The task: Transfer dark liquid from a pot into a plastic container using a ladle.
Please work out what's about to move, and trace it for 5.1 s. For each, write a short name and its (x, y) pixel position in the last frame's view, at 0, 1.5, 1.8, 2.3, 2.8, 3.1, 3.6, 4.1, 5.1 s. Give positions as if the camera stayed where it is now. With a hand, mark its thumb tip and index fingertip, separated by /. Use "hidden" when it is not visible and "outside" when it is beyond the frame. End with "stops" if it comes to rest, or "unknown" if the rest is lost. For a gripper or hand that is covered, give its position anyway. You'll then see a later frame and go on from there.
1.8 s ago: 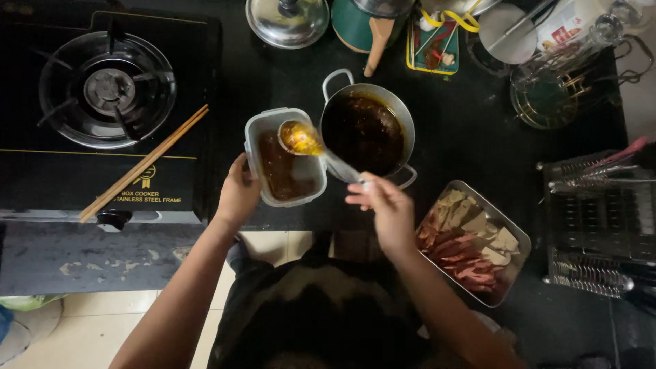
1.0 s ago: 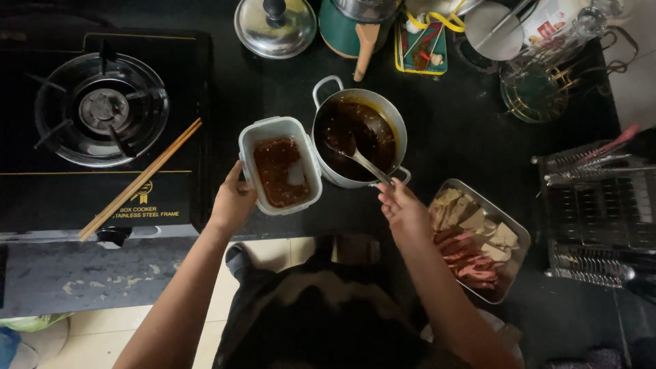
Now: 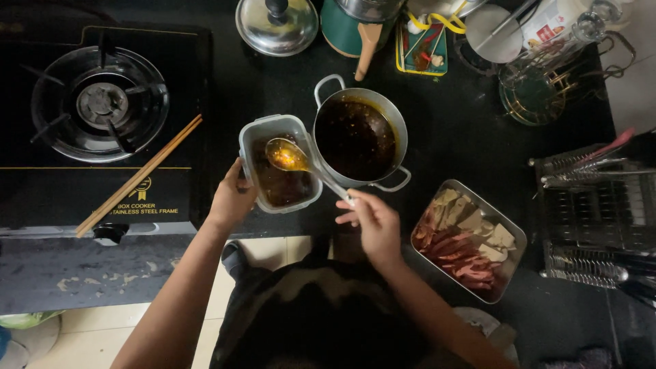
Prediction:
metal ladle: (312, 170) (355, 156) (319, 172) (330, 164) (377, 155) (366, 161) (365, 152) (318, 165) (365, 162)
right hand: (357, 202)/(347, 192) (411, 188)/(400, 179) (374, 203)/(363, 196) (388, 191)/(377, 184) (417, 179)/(410, 174) (414, 188)/(405, 181) (424, 184)/(409, 175) (367, 210)/(358, 196) (408, 186)/(402, 180)

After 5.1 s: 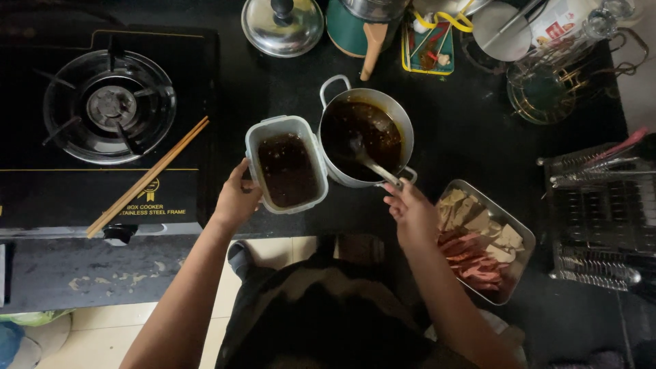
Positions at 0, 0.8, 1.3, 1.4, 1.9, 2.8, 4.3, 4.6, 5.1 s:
metal ladle: (368, 161) (360, 156) (316, 161) (315, 165) (374, 150) (370, 152) (376, 155) (370, 158) (354, 154)
right hand: (411, 185)/(405, 179) (418, 190)/(405, 183) (366, 210)/(357, 197) (363, 208)/(356, 195) (418, 182)/(406, 173) (422, 190)/(412, 181) (415, 180)/(411, 174) (413, 189)/(406, 181) (411, 188)/(401, 181)

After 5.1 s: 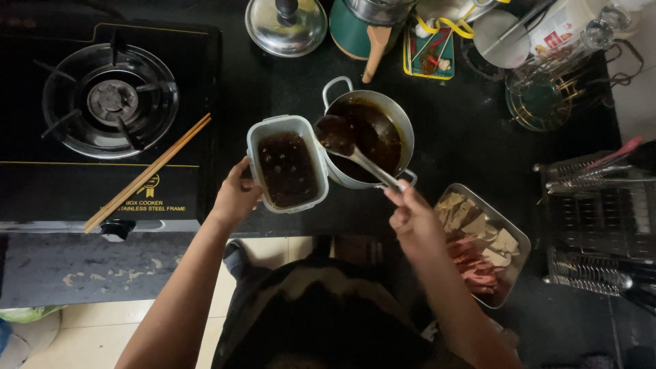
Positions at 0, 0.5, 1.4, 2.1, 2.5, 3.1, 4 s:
metal ladle: (357, 155) (316, 170) (375, 158) (355, 153) (324, 155) (372, 147) (372, 149)
right hand: (413, 190)/(403, 183) (366, 209)/(356, 198) (418, 181)/(412, 176) (415, 182)/(403, 173) (379, 202)/(370, 189) (421, 183)/(408, 174) (426, 184)/(416, 176)

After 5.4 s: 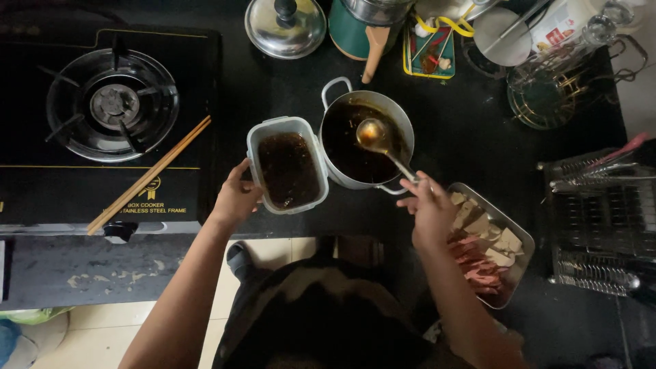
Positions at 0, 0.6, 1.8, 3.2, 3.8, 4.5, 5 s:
metal ladle: (387, 152) (370, 151) (385, 150) (327, 164) (357, 150) (371, 156) (356, 148)
right hand: (425, 178)/(418, 171) (427, 184)/(415, 177) (427, 178)/(419, 172) (387, 195)/(375, 189) (414, 183)/(400, 177) (422, 185)/(413, 181) (421, 177)/(407, 171)

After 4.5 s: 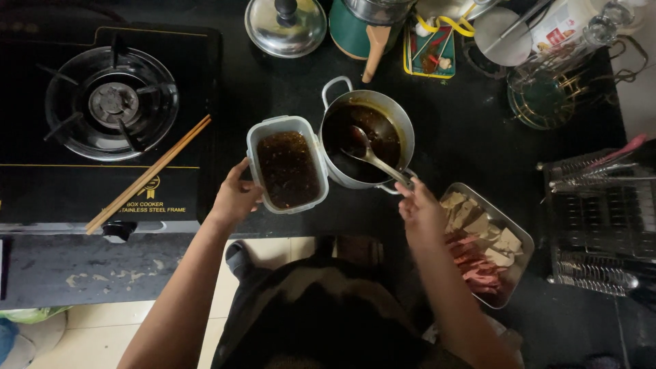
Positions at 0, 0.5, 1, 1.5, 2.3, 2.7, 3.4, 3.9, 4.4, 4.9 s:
metal ladle: (371, 157) (356, 149) (323, 158) (385, 147) (376, 150) (345, 155) (349, 153) (382, 154) (372, 145) (332, 153)
right hand: (422, 185)/(413, 181) (420, 177)/(407, 172) (373, 198)/(362, 185) (432, 172)/(421, 166) (429, 179)/(418, 174) (411, 181)/(396, 174) (406, 178)/(392, 172) (426, 177)/(417, 171) (430, 176)/(418, 169) (396, 178)/(382, 175)

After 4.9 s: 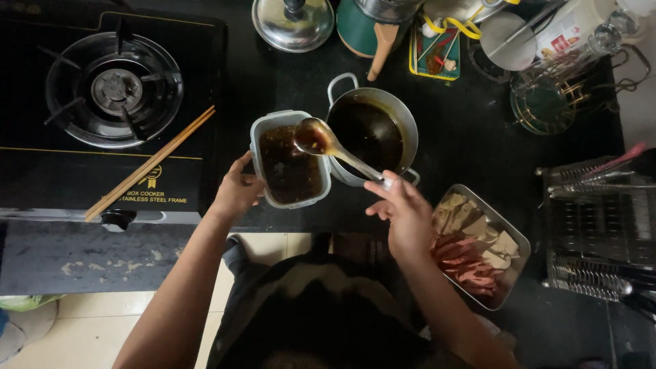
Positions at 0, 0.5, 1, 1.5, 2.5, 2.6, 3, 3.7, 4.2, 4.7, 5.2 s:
metal ladle: (337, 151) (348, 147) (385, 152) (380, 150) (331, 150) (345, 147) (398, 146) (368, 128) (368, 164) (378, 123) (356, 164)
right hand: (401, 179)/(386, 175) (411, 176)/(397, 171) (431, 175)/(422, 170) (433, 181)/(423, 174) (383, 183)/(371, 174) (404, 175)/(392, 169) (440, 171)/(433, 165) (381, 147)/(379, 137) (384, 196)/(373, 187) (383, 143)/(379, 135) (379, 194)/(371, 185)

